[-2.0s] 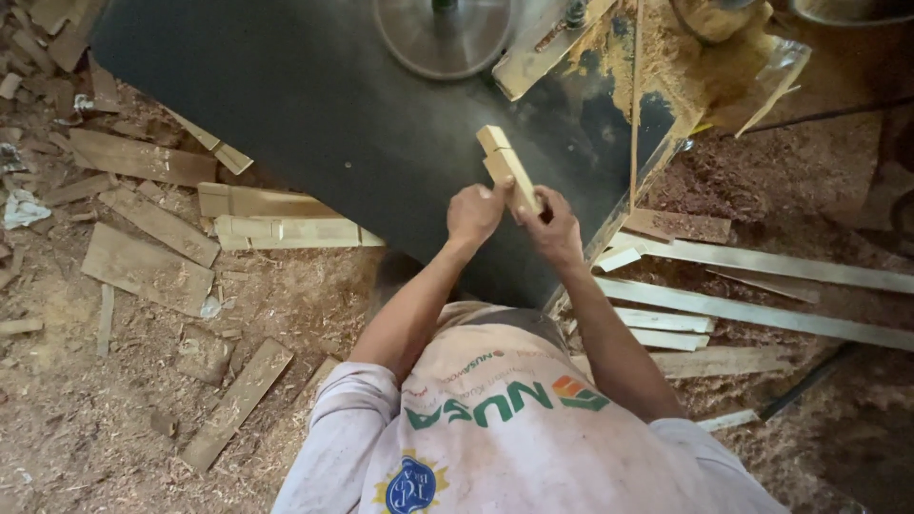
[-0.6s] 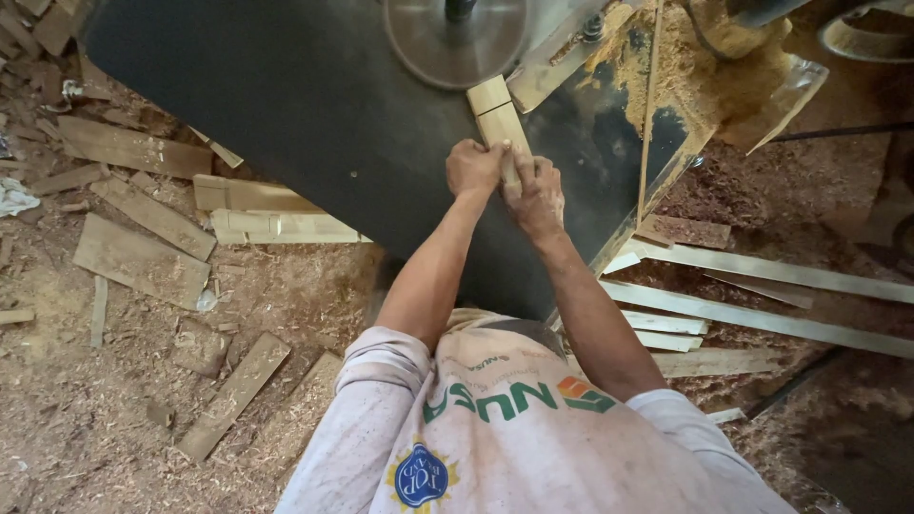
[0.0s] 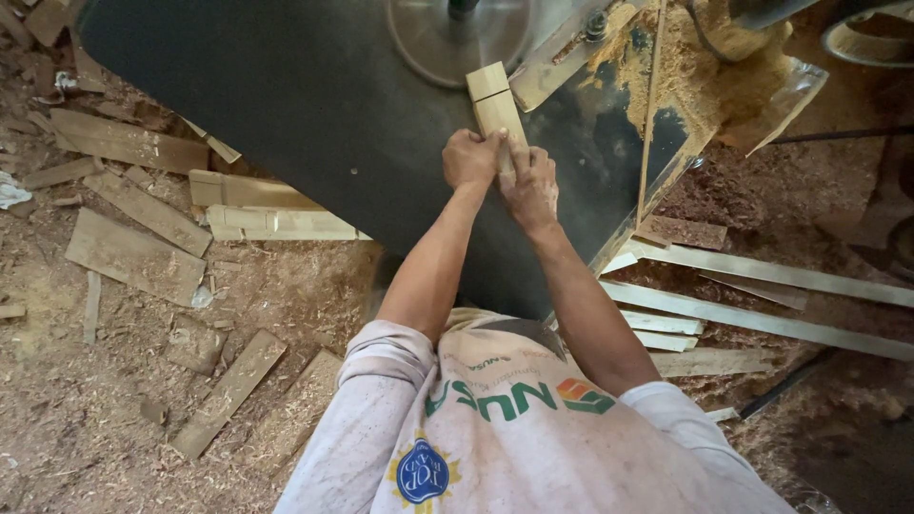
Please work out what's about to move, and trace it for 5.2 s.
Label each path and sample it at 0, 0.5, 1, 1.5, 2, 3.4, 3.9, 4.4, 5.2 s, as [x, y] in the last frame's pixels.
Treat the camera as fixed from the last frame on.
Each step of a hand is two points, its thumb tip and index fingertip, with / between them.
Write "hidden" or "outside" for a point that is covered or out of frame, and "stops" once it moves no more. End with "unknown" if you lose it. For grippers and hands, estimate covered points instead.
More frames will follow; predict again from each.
short grooved wooden block: [498, 119] [495, 112] [498, 113] [527, 190] [619, 326] hidden hidden hidden hidden
short grooved wooden block: [266, 221] [266, 221] [266, 221] [266, 221] [266, 221] [266, 221] [256, 212] [228, 296] [496, 226]
left hand: [498, 136]/[483, 145] [489, 129]/[479, 136] [488, 124]/[478, 135] [526, 214]/[508, 220] [504, 259]/[491, 260] [282, 353]/[263, 361] [235, 353]/[226, 361] [228, 332]/[244, 338] [467, 246]/[461, 253]
right hand: [500, 173]/[514, 142] [493, 167]/[510, 137] [489, 160]/[508, 132] [529, 231]/[540, 221] [600, 339]/[611, 341] [265, 284]/[277, 264] [251, 228]/[249, 198] [226, 311]/[229, 281] [495, 276]/[531, 238]

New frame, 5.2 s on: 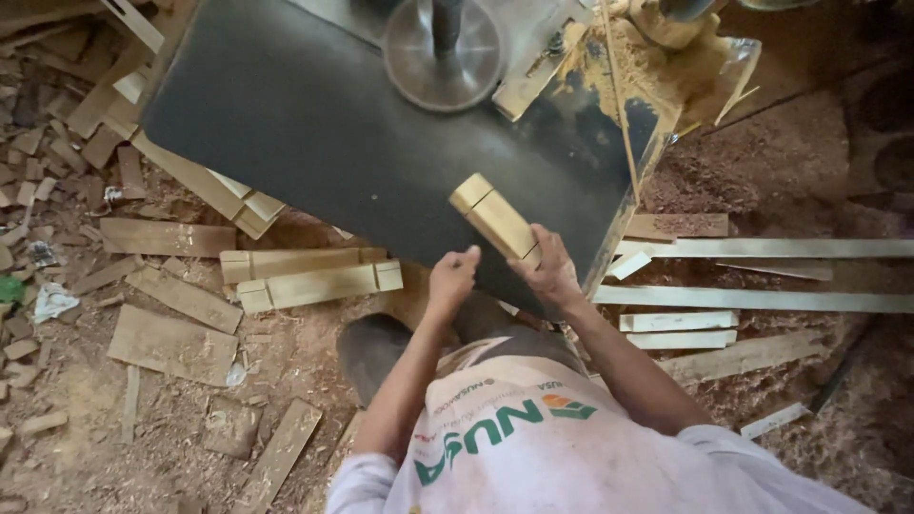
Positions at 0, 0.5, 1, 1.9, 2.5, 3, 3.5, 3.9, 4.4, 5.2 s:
short grooved wooden block: [496, 218] [518, 202] [512, 148] [500, 132] [491, 120] [497, 133] [534, 186] [525, 176] [515, 165] [500, 134]
left hand: [473, 247]/[470, 258] [521, 209]/[510, 218] [513, 159]/[500, 170] [500, 145]/[491, 156] [487, 134]/[481, 145] [496, 145]/[489, 157] [550, 185]/[522, 198] [525, 184]/[510, 207] [516, 173]/[505, 188] [504, 141]/[492, 156]
right hand: [504, 263]/[529, 222] [533, 245]/[540, 216] [526, 191]/[530, 167] [515, 176]/[520, 158] [503, 163]/[511, 147] [513, 178]/[517, 158] [556, 221]/[570, 195] [536, 216]/[556, 190] [529, 210]/[536, 176] [516, 180]/[521, 146]

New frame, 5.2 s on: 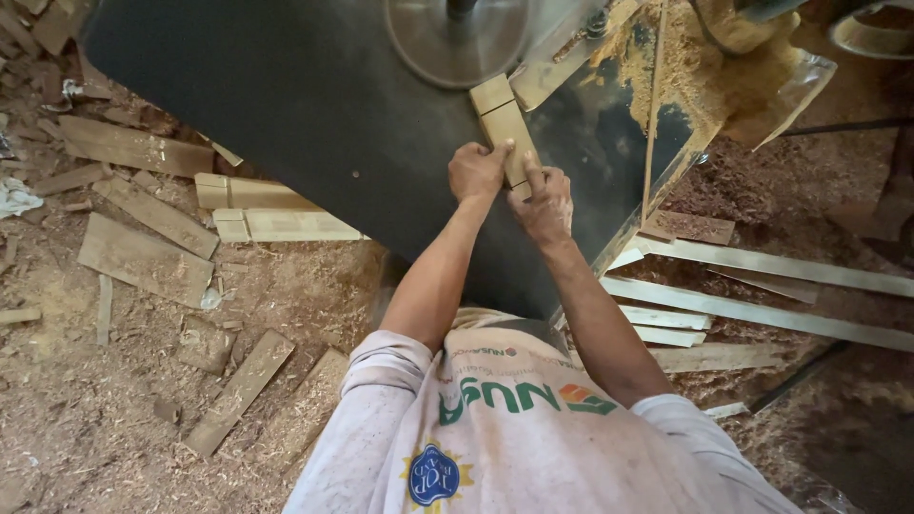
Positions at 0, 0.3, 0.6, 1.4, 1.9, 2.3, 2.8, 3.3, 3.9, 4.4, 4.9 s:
short grooved wooden block: [507, 134] [505, 129] [503, 123] [499, 117] [539, 213] [542, 209] [514, 168] [508, 132] [503, 121] [501, 117] [524, 198]
left hand: [510, 148]/[493, 158] [505, 143]/[491, 155] [500, 136]/[488, 149] [494, 124]/[481, 140] [520, 253]/[524, 232] [547, 216]/[526, 213] [516, 191]/[502, 200] [506, 156]/[498, 172] [500, 143]/[490, 154] [495, 139]/[488, 151] [551, 206]/[502, 205]
right hand: [514, 192]/[528, 156] [509, 187]/[525, 153] [506, 182]/[521, 148] [494, 170]/[515, 135] [542, 266]/[556, 235] [540, 263]/[570, 221] [515, 217]/[530, 192] [514, 182]/[525, 158] [508, 173]/[518, 146] [503, 168]/[514, 146] [523, 256]/[553, 214]

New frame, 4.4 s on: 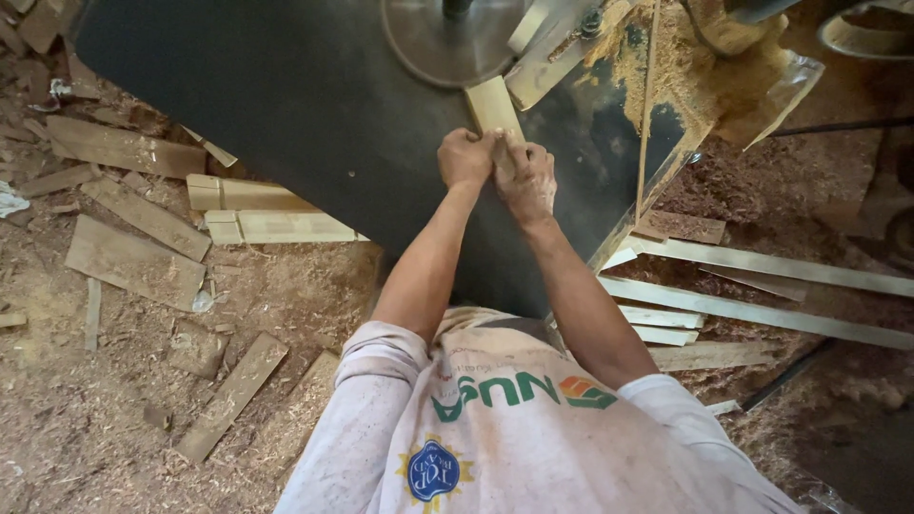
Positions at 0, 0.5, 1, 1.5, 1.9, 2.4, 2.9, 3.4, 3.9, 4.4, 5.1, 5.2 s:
short grooved wooden block: [496, 114] [519, 195] [518, 186] [508, 153] [501, 132] [494, 121] [490, 116] [493, 116] [532, 215] [568, 207] hidden hidden
left hand: [489, 136]/[483, 148] [546, 202]/[497, 202] [517, 202]/[507, 231] [502, 177]/[496, 190] [501, 157]/[495, 172] [492, 147]/[487, 161] [480, 141]/[482, 154] [484, 142]/[483, 161] [398, 228]/[393, 244] [352, 255]/[353, 269] [344, 265]/[345, 271] [323, 285]/[327, 283]
right hand: [498, 165]/[509, 143] [518, 252]/[548, 211] [531, 226]/[545, 208] [517, 199]/[527, 177] [512, 183]/[518, 154] [507, 171]/[511, 147] [500, 167]/[507, 144] [500, 172]/[508, 152] [534, 260]/[544, 250] [566, 227]/[589, 217] [577, 272]/[582, 290] [583, 284]/[586, 296]

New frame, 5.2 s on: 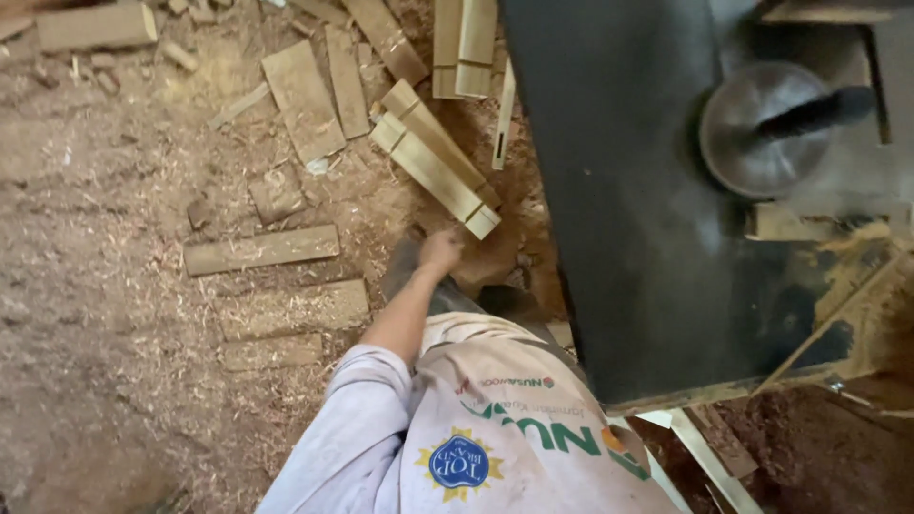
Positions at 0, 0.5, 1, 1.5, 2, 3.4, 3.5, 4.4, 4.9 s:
long wide grooved wooden board: [434, 176] [434, 176] [434, 176] [429, 57] [418, 53] outside [214, 152] outside outside
left hand: [463, 238]/[462, 238] [424, 242]/[394, 217] [393, 206]/[371, 197] [386, 216]/[368, 205] [385, 243]/[368, 231] [414, 141]/[459, 151] [435, 169]/[473, 175] [570, 295]/[564, 288] [585, 273]/[556, 250]
right hand: [617, 421]/[611, 432] [501, 286]/[509, 281] [480, 244]/[485, 238] [459, 156]/[485, 149] [442, 156]/[474, 150] [473, 237]/[477, 241] [498, 272]/[502, 274] [685, 490]/[707, 501] outside

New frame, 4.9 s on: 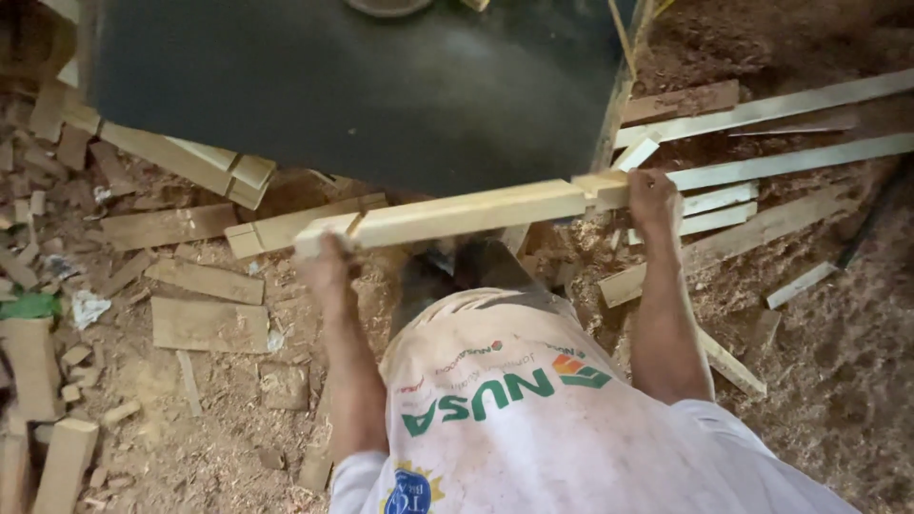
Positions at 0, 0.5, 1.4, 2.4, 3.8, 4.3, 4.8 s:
long wide grooved wooden board: [464, 213] [470, 209] [608, 170] [567, 120] [528, 82] [505, 69] [492, 59]
left hand: [323, 227]/[307, 240] [319, 205]/[305, 201] [540, 188]/[502, 159] [514, 118]/[493, 134] [485, 94]/[467, 109] [474, 83]/[458, 99] [468, 75]/[452, 94]
right hand: [627, 168]/[626, 180] [666, 161]/[620, 168] [703, 217]/[713, 239] [595, 235]/[626, 179] [576, 213]/[599, 151] [562, 202]/[588, 136] [552, 198]/[581, 133]

